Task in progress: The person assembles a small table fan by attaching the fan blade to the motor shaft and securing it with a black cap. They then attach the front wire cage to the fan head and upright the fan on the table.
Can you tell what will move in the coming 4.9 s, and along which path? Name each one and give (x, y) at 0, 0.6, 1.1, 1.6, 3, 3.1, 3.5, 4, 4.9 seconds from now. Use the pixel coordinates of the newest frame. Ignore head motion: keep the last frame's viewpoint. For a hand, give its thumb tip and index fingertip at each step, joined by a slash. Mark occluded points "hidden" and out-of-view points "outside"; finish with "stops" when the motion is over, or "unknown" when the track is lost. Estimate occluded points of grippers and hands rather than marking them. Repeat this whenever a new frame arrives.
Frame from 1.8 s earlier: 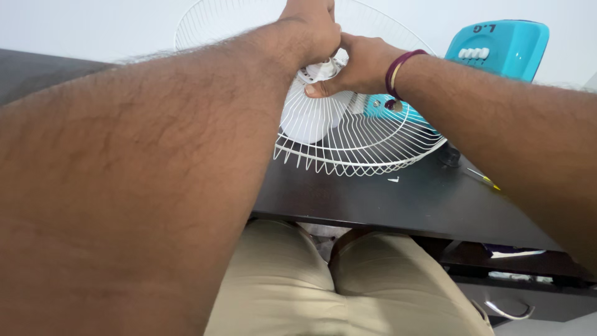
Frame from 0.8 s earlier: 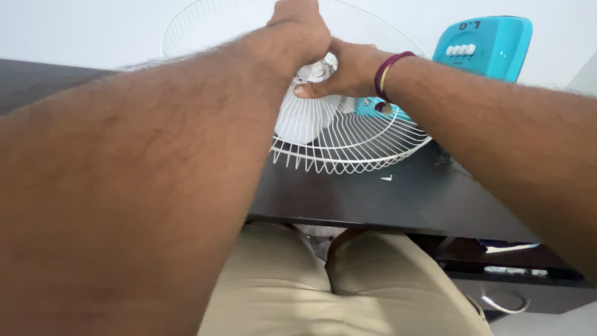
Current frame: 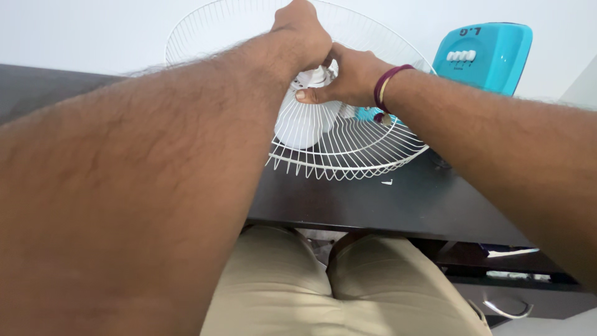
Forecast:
teal table fan with white rear wire cage: (321, 112) (319, 110) (318, 109) (320, 112) (319, 108) (320, 106) (321, 100) (324, 100) (328, 99)
left hand: (323, 51)/(314, 43) (315, 41)/(309, 36) (323, 46)/(301, 42) (325, 52)/(309, 46) (316, 50)/(308, 46) (309, 44)/(309, 40) (306, 70)/(301, 57) (317, 71)/(306, 58) (327, 53)/(308, 47)
right hand: (300, 104)/(325, 60) (301, 100)/(331, 63) (302, 100)/(334, 68) (304, 105)/(331, 65) (298, 98)/(327, 63) (304, 92)/(329, 64) (342, 80)/(349, 65) (351, 82)/(354, 69) (407, 80)/(432, 81)

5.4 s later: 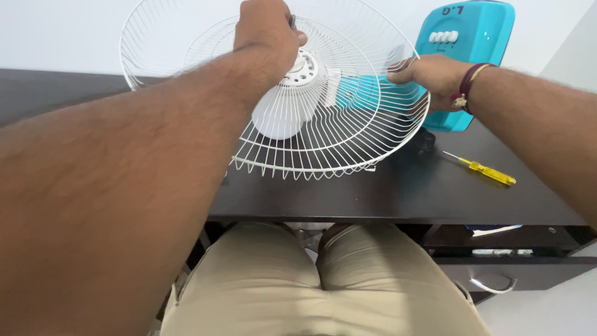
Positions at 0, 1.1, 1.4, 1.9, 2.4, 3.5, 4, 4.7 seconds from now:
teal table fan with white rear wire cage: (310, 91) (300, 91) (297, 98) (297, 92) stops
translucent three-wing fan blade: (219, 168) (219, 168) (219, 168) (219, 168) (194, 127) hidden (300, 16) hidden
white plastic lock nut: (297, 63) (282, 63) (273, 66) stops
left hand: (300, 36)/(289, 33) (281, 30)/(272, 32) (271, 41)/(238, 19) (139, 71)/(134, 84) (180, 104)/(184, 115) unknown
right hand: (391, 73)/(390, 74) (381, 75)/(373, 71) (392, 77)/(394, 74) (387, 74)/(392, 71) (385, 76)/(390, 72) (388, 76)/(397, 73) stops

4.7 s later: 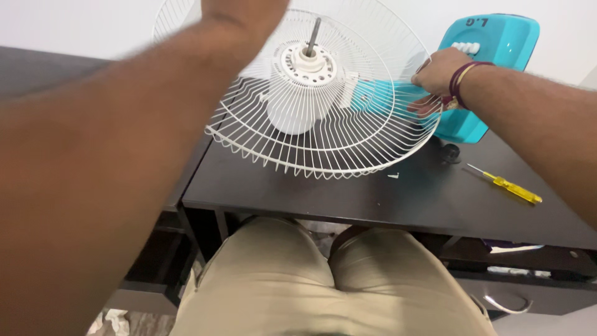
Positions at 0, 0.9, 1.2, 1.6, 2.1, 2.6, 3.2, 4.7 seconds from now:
translucent three-wing fan blade: hidden (319, 32) (320, 41) (324, 44) (323, 34) (321, 32) stops
left hand: (274, 18)/outside (317, 1)/(306, 2) (317, 18)/(306, 30) (322, 28)/(314, 23) (323, 39)/(312, 15) (316, 33)/(313, 12) (306, 27)/(302, 21) (303, 32)/(289, 28)
right hand: (415, 80)/(421, 79) (416, 81)/(423, 80) (416, 81)/(421, 80) (428, 80)/(426, 79) (337, 20)/(340, 13) (332, 26)/(342, 18) (333, 34)/(339, 14) (324, 62)/(339, 17)

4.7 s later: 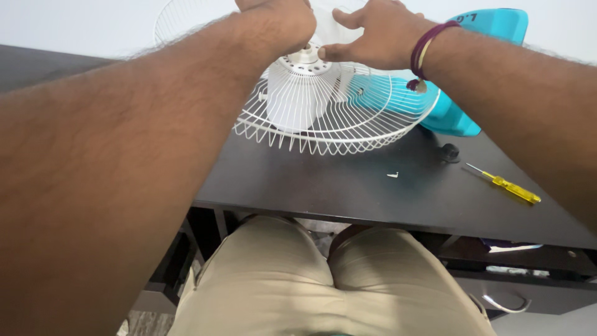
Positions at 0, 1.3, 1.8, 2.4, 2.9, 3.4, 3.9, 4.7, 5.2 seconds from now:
translucent three-wing fan blade: (322, 24) (327, 23) (314, 24) (308, 21) (312, 21) (313, 17) (316, 22) (316, 24) (322, 22)
left hand: (305, 28)/(291, 25) (308, 48)/(301, 13) (315, 19)/(297, 16) (295, 30)/(275, 33) (298, 60)/(291, 56) (311, 65)/(305, 52) (312, 68)/(298, 56) (326, 27)/(308, 30) (257, 141)/(245, 90)
right hand: (326, 59)/(341, 14) (362, 67)/(359, 26) (351, 62)/(341, 3) (330, 55)/(342, 21) (354, 55)/(352, 25) (358, 52)/(356, 28) (369, 56)/(366, 35) (326, 59)/(355, 19) (331, 16)/(322, 32)

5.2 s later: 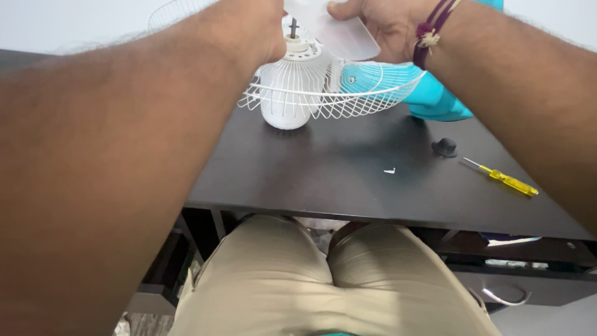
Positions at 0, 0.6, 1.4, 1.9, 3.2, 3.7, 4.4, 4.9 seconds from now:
teal table fan with white rear wire cage: (310, 80) (310, 79) (311, 79) (315, 81) (313, 81) (315, 84) (317, 87) (326, 86)
translucent three-wing fan blade: (322, 14) (407, 9) (430, 17) (377, 21) (372, 28) (354, 3) (326, 7) (321, 9)
left hand: (256, 134)/(243, 83) (246, 134)/(244, 75) (238, 129)/(263, 50) (247, 137)/(263, 47) (321, 42)/(294, 42) (315, 70)/(292, 46) (317, 61)/(296, 52) (309, 56)/(290, 45)
right hand: (331, 8)/(323, 25) outside outside outside (354, 0)/outside (358, 25)/(359, 22) (333, 48)/(348, 0) (331, 25)/(357, 14)

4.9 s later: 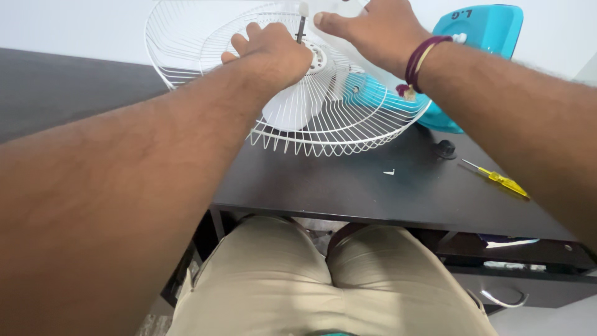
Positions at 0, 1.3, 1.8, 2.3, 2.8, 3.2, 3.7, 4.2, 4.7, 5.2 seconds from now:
teal table fan with white rear wire cage: (319, 88) (315, 103) (318, 121) (305, 126) (309, 127) (306, 128) (307, 126) (311, 121) (310, 118) (314, 116)
translucent three-wing fan blade: (312, 11) (314, 36) (316, 57) (309, 67) (310, 70) (311, 70) (312, 71) (319, 70) stops
left hand: (301, 58)/(283, 47) (300, 68)/(303, 58) (305, 80)/(298, 76) (298, 93)/(287, 83) (303, 121)/(295, 91) (308, 129)/(293, 91) (312, 132)/(295, 93) (315, 130)/(303, 94) (314, 128)/(302, 103) (319, 133)/(306, 99)
right hand: (322, 27)/(348, 16) (318, 31)/(334, 34) (323, 51)/(333, 75) (318, 67)/(318, 88) (318, 68)/(318, 85) (320, 68)/(311, 84) (321, 70)/(313, 86) (332, 70)/(318, 92) (331, 68)/(318, 82) (332, 68)/(322, 82)

